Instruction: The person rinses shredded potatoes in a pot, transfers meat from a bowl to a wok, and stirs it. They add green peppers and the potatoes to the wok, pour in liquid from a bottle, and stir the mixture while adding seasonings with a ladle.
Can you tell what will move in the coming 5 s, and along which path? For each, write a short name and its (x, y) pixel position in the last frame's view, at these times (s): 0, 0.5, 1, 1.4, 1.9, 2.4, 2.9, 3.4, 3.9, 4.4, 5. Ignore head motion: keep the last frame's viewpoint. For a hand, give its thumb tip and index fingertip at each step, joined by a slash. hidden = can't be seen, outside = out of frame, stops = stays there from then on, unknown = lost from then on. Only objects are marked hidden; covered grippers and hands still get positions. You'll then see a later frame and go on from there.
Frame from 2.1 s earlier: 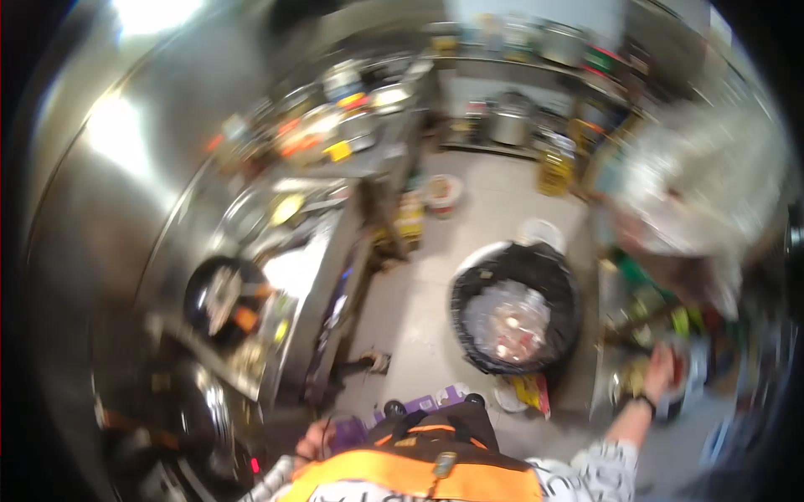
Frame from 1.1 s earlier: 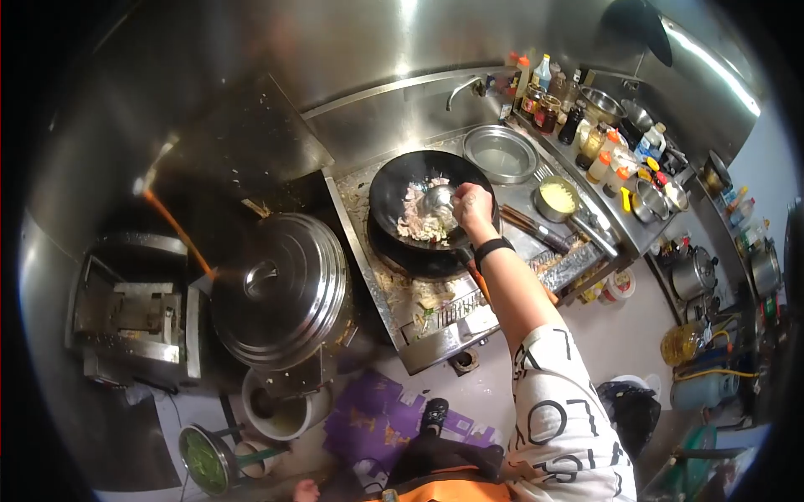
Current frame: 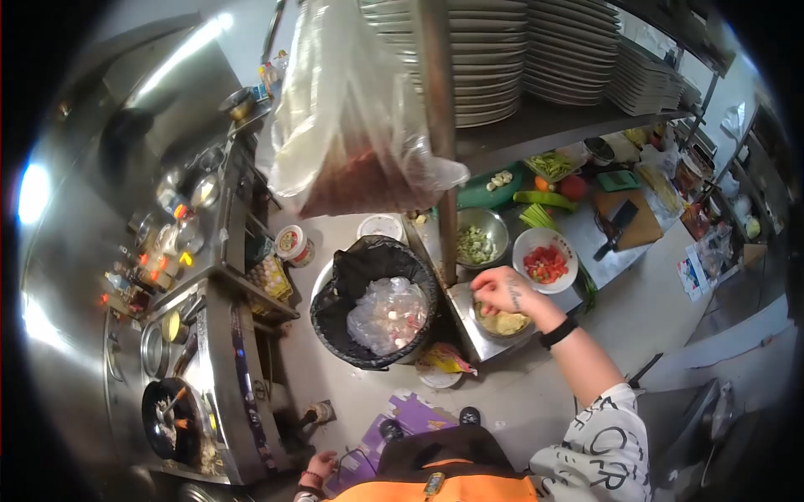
long steel ladle with wooden grip: (177, 397) (177, 397) (177, 397) (177, 397) (177, 397) (177, 397) (177, 397) (177, 397) (177, 397) (187, 397) (165, 377)
handful of sliced green peppers: hidden hidden hidden hidden hidden hidden (409, 304) (140, 412) (170, 423) stops
left hand: (331, 460)/(333, 453) (341, 420)/(341, 415) (473, 485)/(468, 482) (535, 488)/(524, 493) (531, 486)/(521, 490) (445, 499)/(436, 498) outside outside outside (187, 435)/(192, 430) (175, 418)/(179, 414)
right hand: (478, 294)/(474, 290) (572, 224)/(577, 207) (540, 170)/(537, 172) (496, 162)/(495, 165) (482, 174)/(481, 177) (468, 222)/(468, 225) (373, 316)/(374, 319) (136, 422)/(134, 419) (170, 402)/(161, 397) (171, 372)/(168, 369) (154, 353)/(152, 353)

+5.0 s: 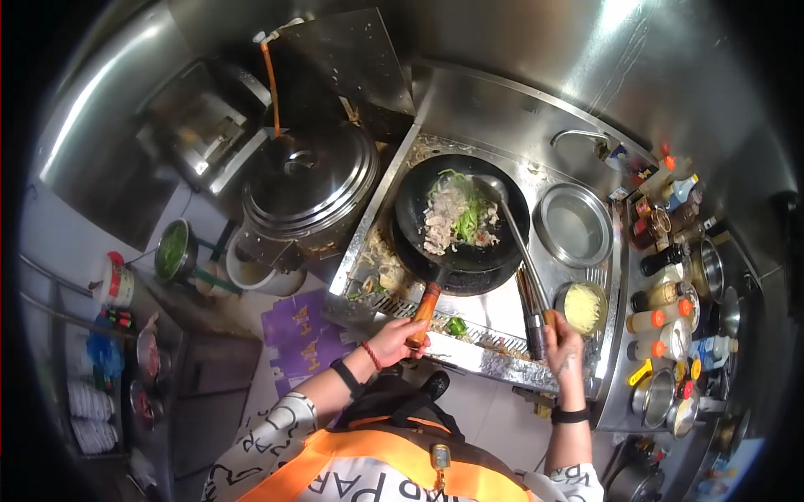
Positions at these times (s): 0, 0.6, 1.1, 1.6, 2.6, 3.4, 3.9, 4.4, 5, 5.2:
long steel ladle with wooden grip: (525, 259) (521, 296) (494, 290) (460, 266) (482, 286) stops
small steel saucepan: (580, 309) (580, 309) (580, 309) (580, 309) (580, 309) (580, 309) (573, 302) (575, 277) (598, 285) (596, 295)
shredded potatoes: (582, 307) (582, 307) (582, 307) (582, 307) (582, 307) (575, 310) (583, 298) (605, 283) stops
left hand: (424, 319)/(431, 325) (415, 315)/(410, 319) (421, 308)/(415, 314) (418, 310)/(411, 312) (399, 288)/(397, 267) (569, 400)/(568, 394) (566, 379)/(561, 372) (554, 370)/(549, 351) (544, 360)/(544, 345) (540, 361)/(543, 347)
right hand: (548, 326)/(554, 312) (579, 363)/(581, 346) (532, 365)/(538, 345) (487, 349)/(495, 329) (552, 356)/(562, 342) (576, 314)/(581, 292) (573, 299)/(591, 283) (583, 281)/(602, 265) (590, 280)/(584, 269) (589, 291)/(582, 280)

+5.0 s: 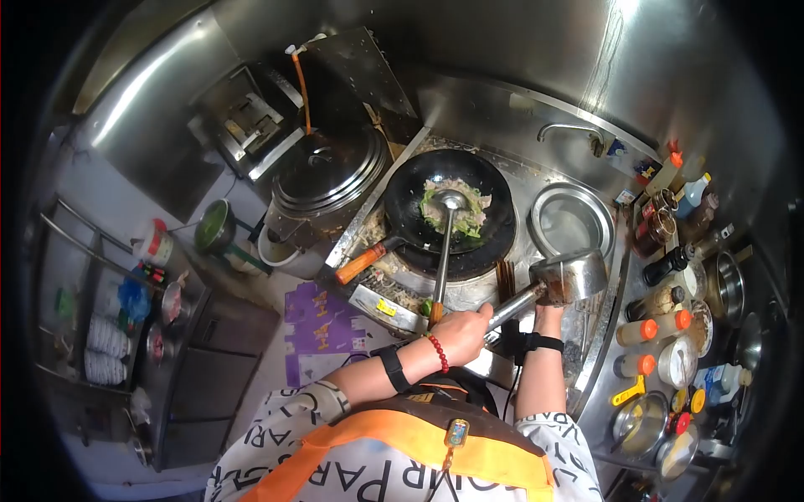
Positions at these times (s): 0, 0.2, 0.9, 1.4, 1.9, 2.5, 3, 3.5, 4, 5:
small steel saucepan: (569, 277) (569, 290) (553, 268) (413, 182) (390, 183) (384, 187) (402, 183) (404, 183) (379, 180) (557, 296)
shredded potatoes: (563, 270) (564, 269) (568, 265) (446, 175) (425, 191) (459, 196) (452, 215) stops
left hand: (477, 335)/(479, 319) (474, 336)/(479, 322) (475, 361)/(481, 350) (389, 279)/(385, 275) (357, 276)/(362, 263) (353, 269)/(359, 258) (357, 283)/(361, 270) (361, 277)/(365, 264) (347, 265)/(346, 256) (532, 366)/(529, 362)
right hand: (563, 273)/(559, 262) (565, 286)/(560, 275) (550, 269)/(584, 253) (439, 163)/(449, 133) (385, 164)/(398, 164) (422, 161)/(432, 141) (383, 203)/(380, 200) (377, 192)/(388, 206) (418, 151)/(423, 171) (596, 353)/(597, 344)

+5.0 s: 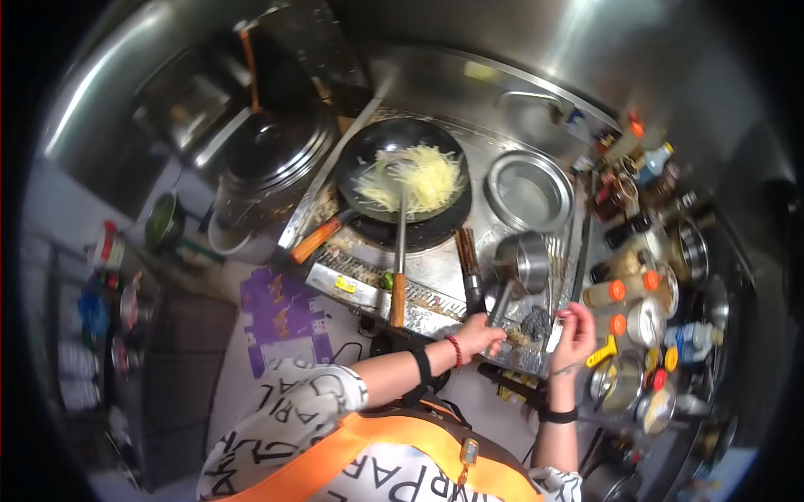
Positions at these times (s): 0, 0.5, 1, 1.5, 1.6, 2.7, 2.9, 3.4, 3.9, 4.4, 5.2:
black wok with wooden handle: (402, 172) (402, 172) (401, 172) (400, 176) (402, 174) (397, 176) (380, 186) (388, 181) (402, 176) stops
long steel ladle with wooden grip: (402, 238) (409, 216) (414, 242) (441, 218) (413, 226) (391, 222) (435, 279) (463, 208) (398, 229) (417, 225) (462, 233)
small steel saucepan: (521, 261) (515, 282) stops
large sauce bottle with blue label: (693, 340) (693, 340) (693, 340) (693, 340) (693, 340) (693, 340) (693, 340) (693, 340) (693, 340) (700, 342) (718, 333)
left hand: (505, 332)/(500, 328) (407, 350)/(414, 350) (313, 243)/(326, 239) (341, 250)/(352, 249) (349, 250)/(356, 250) (344, 258)/(343, 259) (314, 277)/(316, 276) (334, 264)/(335, 262) (397, 281)/(398, 278) (432, 267)/(419, 258) (484, 294)/(495, 278)
right hand: (571, 315)/(571, 305) (411, 278)/(416, 265) (429, 310)/(427, 311) (445, 274)/(451, 270) (422, 280)/(426, 279) (418, 293)/(424, 282) (478, 346)/(480, 324) (472, 296)/(473, 288) (390, 303)/(399, 283) (694, 352)/(703, 353) (731, 326)/(731, 327)

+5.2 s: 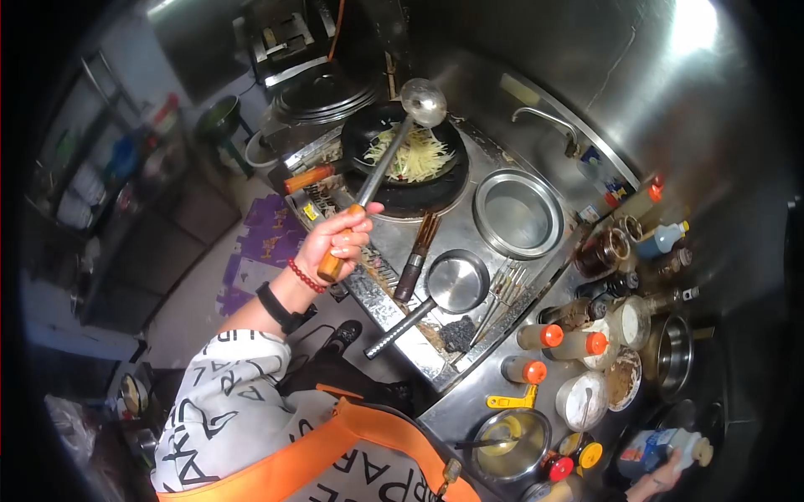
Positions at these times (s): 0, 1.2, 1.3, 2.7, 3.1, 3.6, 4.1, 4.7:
long steel ladle with wooden grip: (381, 169) (310, 148) (309, 149) (316, 152) (341, 138) (386, 150) (405, 185) (380, 154)
large sauce bottle with blue label: (660, 452) (445, 186) (444, 185) (449, 192) (570, 287) (660, 461) (633, 441) (608, 409)
left hand: (357, 211)/(379, 208) (274, 186)/(291, 183) (274, 186)/(290, 183) (284, 187)/(297, 181) (312, 188)/(316, 175) (359, 217)/(357, 199) (394, 241)/(385, 236) (383, 207)/(390, 197)
right hand: (678, 449)/(678, 451) (423, 161)/(446, 157) (421, 159)/(443, 155) (441, 153)/(459, 156) (622, 248)/(628, 258) (691, 453)/(686, 460) (652, 442)/(649, 441) (630, 405)/(636, 400)

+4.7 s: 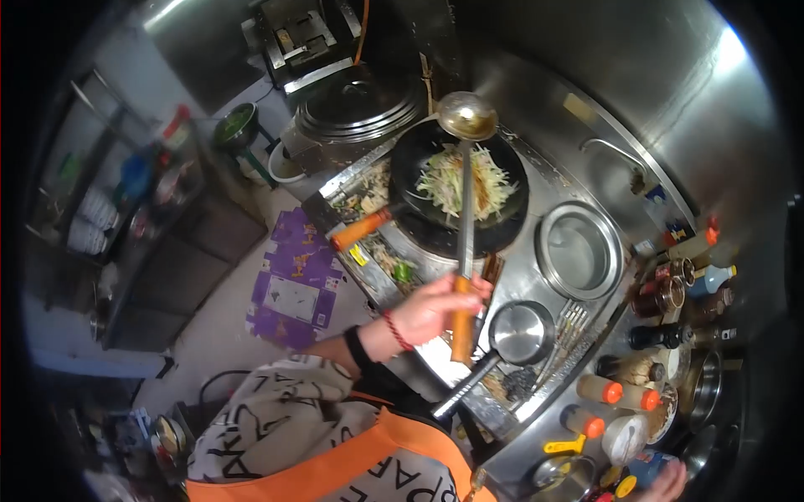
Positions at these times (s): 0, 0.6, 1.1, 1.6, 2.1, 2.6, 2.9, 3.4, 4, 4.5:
black wok with wooden handle: (459, 178) (462, 178) (443, 182) (449, 182) (461, 181) (440, 184) (441, 186) (458, 178) (453, 180) (460, 178)
long steel ladle with wooden grip: (466, 226) (479, 216) (443, 288) (498, 227) (469, 249) (461, 307) (482, 211) (422, 211) (448, 239) (448, 240)
left hand: (473, 299)/(479, 282) (370, 231)/(378, 233) (339, 247)/(340, 244) (350, 237)/(348, 236) (377, 237)/(376, 237) (338, 240)/(339, 238) (333, 253)/(336, 250) (375, 237)/(373, 234) (353, 240)/(354, 238) (377, 243)/(376, 238)
right hand: (670, 468)/(675, 461) (473, 298)/(485, 287) (455, 388)/(469, 367) (490, 318)/(491, 317) (468, 333)/(479, 322) (474, 392)/(482, 373) (496, 309)/(511, 297) (410, 283)/(409, 286) (462, 319)/(472, 305) (430, 295)/(430, 297)

